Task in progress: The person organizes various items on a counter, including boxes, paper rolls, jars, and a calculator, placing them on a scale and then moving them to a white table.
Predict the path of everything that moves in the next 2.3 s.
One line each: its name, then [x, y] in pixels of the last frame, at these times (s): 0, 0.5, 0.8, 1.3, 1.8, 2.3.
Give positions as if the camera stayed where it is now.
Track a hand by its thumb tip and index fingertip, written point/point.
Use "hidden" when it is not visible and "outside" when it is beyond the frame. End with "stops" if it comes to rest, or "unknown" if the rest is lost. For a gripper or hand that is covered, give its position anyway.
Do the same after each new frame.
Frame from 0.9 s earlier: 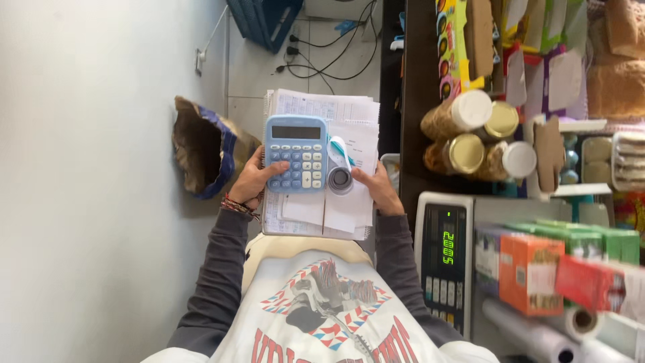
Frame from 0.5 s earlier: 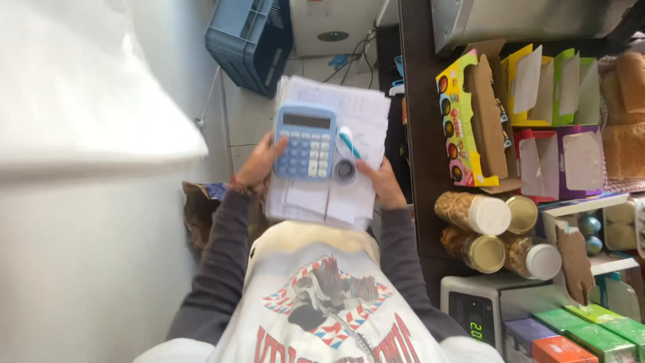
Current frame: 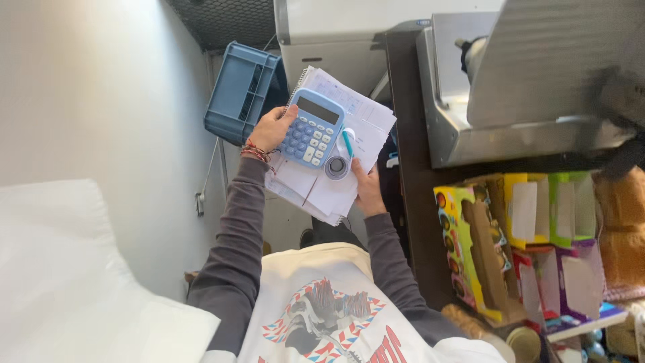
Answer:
stack of papers with blue calculator, paper roll and pen: [328, 146] [326, 41] [331, 22] [330, 10] [320, 6] [320, 6]
left hand: [304, 106]/[295, 111] outside/[304, 5] outside outside [285, 95]/[282, 86] [341, 122]/[349, 100]
right hand: [353, 152]/[355, 151] [342, 67]/[345, 71] [338, 56]/[334, 65] [329, 43]/[317, 47] [309, 60]/[307, 67] [342, 119]/[352, 105]

